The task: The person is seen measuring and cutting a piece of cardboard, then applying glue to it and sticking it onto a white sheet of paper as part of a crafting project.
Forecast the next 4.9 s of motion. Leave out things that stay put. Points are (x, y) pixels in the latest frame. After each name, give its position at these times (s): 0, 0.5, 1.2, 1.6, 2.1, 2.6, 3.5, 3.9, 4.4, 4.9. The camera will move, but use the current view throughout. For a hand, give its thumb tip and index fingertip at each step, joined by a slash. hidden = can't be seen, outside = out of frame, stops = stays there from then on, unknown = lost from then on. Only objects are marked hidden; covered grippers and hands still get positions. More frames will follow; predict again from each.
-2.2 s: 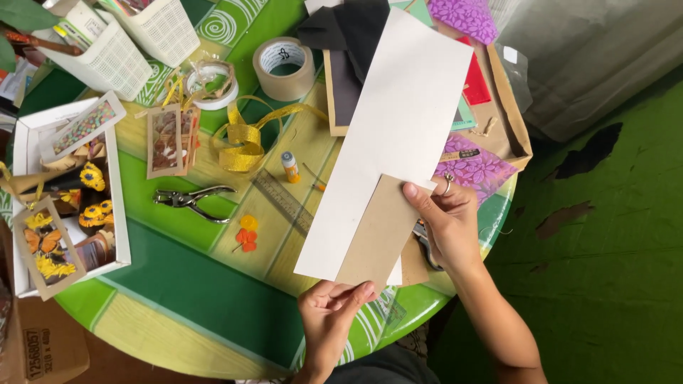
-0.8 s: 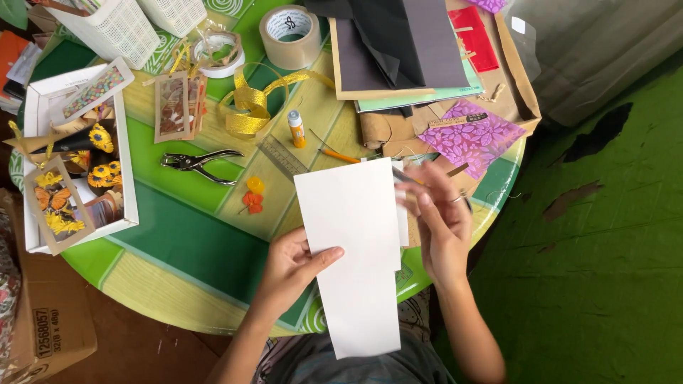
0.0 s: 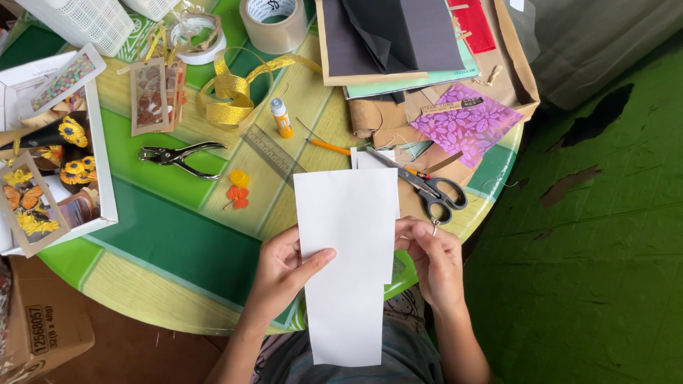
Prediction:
long white paper sheet: (347, 261) (347, 259) (473, 103) (363, 121) (381, 125) (387, 210) (395, 212) (381, 219) (378, 218) (427, 152)
brown cardboard rectangle with white back: hidden hidden hidden hidden hidden (348, 147) (377, 145) (349, 166) (347, 167) (384, 234)
left hand: (334, 255)/(335, 235) (336, 259)/(338, 245) (366, 241)/(378, 231) (354, 234)/(357, 229) (354, 203)/(358, 180) (339, 181)/(361, 202) (340, 203)/(343, 174) (324, 188)/(331, 185) (322, 185)/(330, 185) (354, 242)/(327, 246)
right hand: (417, 227)/(391, 233) (389, 236)/(389, 230) (344, 186)/(324, 164) (420, 224)/(416, 181) (377, 230)/(383, 217) (464, 227)/(427, 186) (412, 236)/(435, 196) (405, 242)/(416, 204) (403, 244)/(415, 206) (402, 130)/(369, 105)

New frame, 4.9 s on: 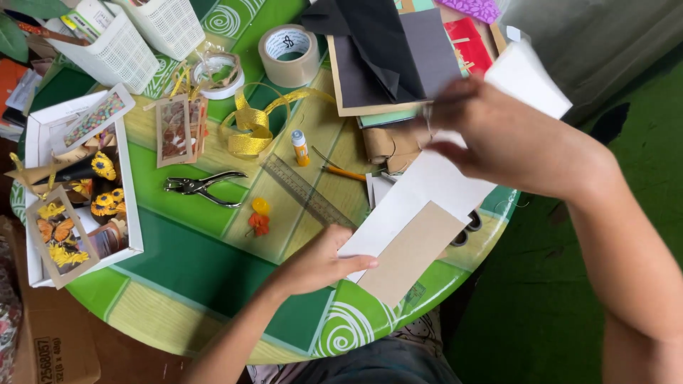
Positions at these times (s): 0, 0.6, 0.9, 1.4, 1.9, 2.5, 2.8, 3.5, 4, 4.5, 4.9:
long white paper sheet: (448, 176) (333, 105) (322, 113) (322, 112) (341, 119) (384, 132) (381, 165) (335, 156) (366, 205) (377, 204) (395, 210)
brown cardboard rectangle with white back: (411, 254) (371, 185) (365, 194) (362, 194) (369, 205) (376, 200) (311, 216) (264, 242) (312, 274) (323, 272) (329, 279)
black-handled scissors: (466, 227) (466, 227) (466, 227) (438, 210) (482, 198) (483, 169) (449, 230) (373, 312) (402, 301) (413, 293) (419, 291)
left hand: (378, 263)/(352, 267) (342, 226)/(338, 206) (355, 230)/(343, 228) (352, 231)/(339, 233) (351, 243)/(337, 232) (309, 188)/(332, 197) (353, 221)/(348, 205) (320, 246)/(314, 237) (372, 273)/(370, 297) (384, 271)/(379, 294) (389, 279)/(395, 291)
right hand: (426, 156)/(394, 135) (399, 241)/(395, 239) (402, 247)/(394, 249) (463, 232)/(461, 205) (470, 232)/(461, 209) (438, 165)/(427, 156) (383, 223)/(398, 234) (395, 370)/(362, 305) (419, 354)/(372, 290) (424, 348)/(378, 291) (420, 346)/(384, 296)

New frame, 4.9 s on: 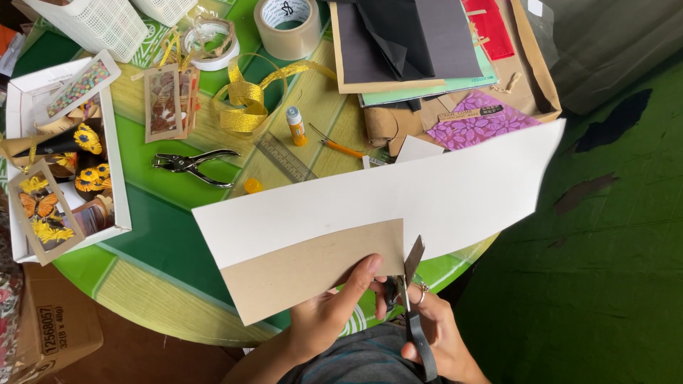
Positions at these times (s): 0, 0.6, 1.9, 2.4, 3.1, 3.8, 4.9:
long white paper sheet: (390, 197) (391, 199) (379, 197) (386, 113) (466, 129) (436, 158) (457, 171)
brown cardboard rectangle with white back: (315, 270) (313, 274) (311, 265) (285, 122) (375, 134) (357, 134) (369, 157)
black-handled scissors: (406, 297) (403, 295) (400, 295) (379, 330) (397, 291) (413, 285) (408, 280)
left hand: (379, 272)/(385, 284) (379, 279)/(375, 271) (375, 270)/(374, 266) (347, 171)/(319, 123) (389, 203)/(368, 131) (369, 200)/(357, 135) (398, 236)/(383, 188)
right hand: (408, 345)/(374, 287) (396, 343)/(373, 288) (395, 347)/(364, 298) outside/(349, 353) (418, 352)/(356, 310) (430, 342)/(375, 298) (401, 335)/(374, 289)

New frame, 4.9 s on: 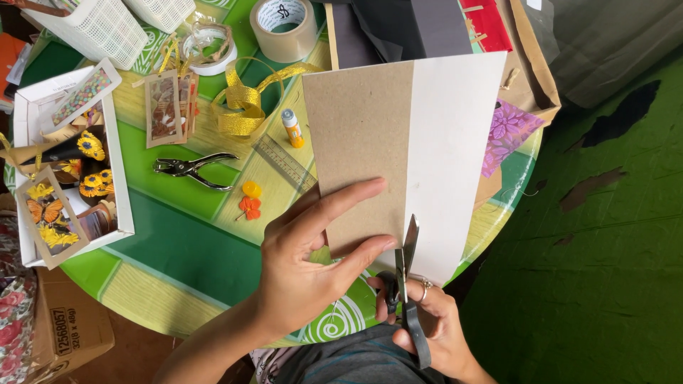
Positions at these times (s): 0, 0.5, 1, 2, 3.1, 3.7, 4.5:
long white paper sheet: (448, 171) (456, 167) (456, 163) (466, 184) (473, 185) (493, 192) (501, 193)
brown cardboard rectangle with white back: (361, 158) (364, 156) (370, 157) (382, 196) (387, 202) (404, 224) (404, 234)
black-handled scissors: (403, 279) (405, 276) (406, 273) (416, 284) (426, 282) (435, 275) (440, 265)
left hand: (392, 236)/(374, 189) (395, 231)/(379, 188) (396, 232)/(382, 188) (397, 236)/(385, 199) (390, 224)/(379, 185) (403, 240)/(398, 209) (404, 248)/(399, 215)
right hand: (397, 335)/(372, 289) (395, 329)/(379, 302) (386, 315)/(382, 298) (399, 330)/(383, 284) (409, 330)/(390, 299) (404, 322)/(397, 305) (415, 320)/(404, 271)

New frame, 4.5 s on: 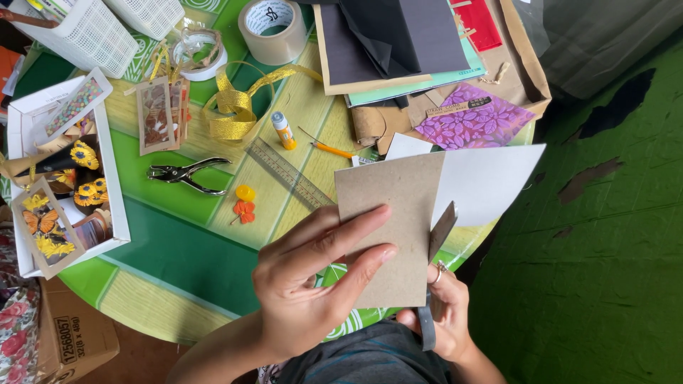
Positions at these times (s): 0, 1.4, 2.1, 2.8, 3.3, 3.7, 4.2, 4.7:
long white paper sheet: (486, 187) (510, 192) (455, 139) (383, 198) stops
brown cardboard rectangle with white back: (388, 231) (405, 249) (381, 209) (347, 178) (362, 183) (338, 188) (323, 182) (344, 214)
black-handled scissors: (432, 261) (452, 233) (421, 212) (440, 170) (446, 212) (406, 206) (419, 196) (447, 195)
left hand: (390, 245)/(382, 212) (402, 258)/(396, 222) (381, 223)/(373, 184) (331, 185)/(352, 210) (328, 192)/(348, 207) (352, 182)/(361, 165) (333, 161)/(344, 151) (352, 217)/(365, 218)
right hand: (408, 317)/(397, 268) (415, 293)/(410, 263) (400, 257)/(389, 241) (426, 200)/(401, 181) (386, 238)/(391, 231) (361, 230)/(369, 227) (378, 220)/(374, 219) (413, 216)/(401, 197)

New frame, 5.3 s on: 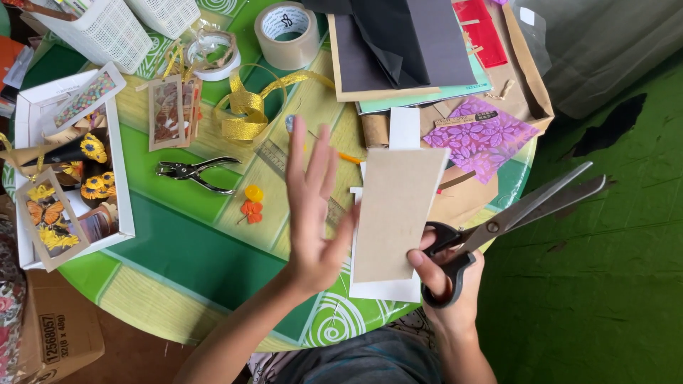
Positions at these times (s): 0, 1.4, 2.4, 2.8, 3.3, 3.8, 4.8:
brown cardboard rectangle with white back: (397, 215) (379, 250) (396, 265) (397, 262) (389, 240) (390, 230) (380, 214)
black-handled scissors: (489, 229) (418, 274) (432, 264) (432, 254) (436, 231) (463, 219) (441, 234)
left hand: (358, 201)/(324, 138) (393, 250)/(369, 271) (408, 262)/(392, 281) (408, 257)/(388, 279) (400, 236)/(398, 240) (363, 246)/(416, 243) (386, 211)/(391, 186)
right hand: (412, 253)/(421, 245) (398, 324)/(387, 286) (412, 307)/(400, 288) (410, 297)/(397, 281) (433, 276)/(418, 268) (453, 257)/(433, 241) (390, 257)/(400, 255)

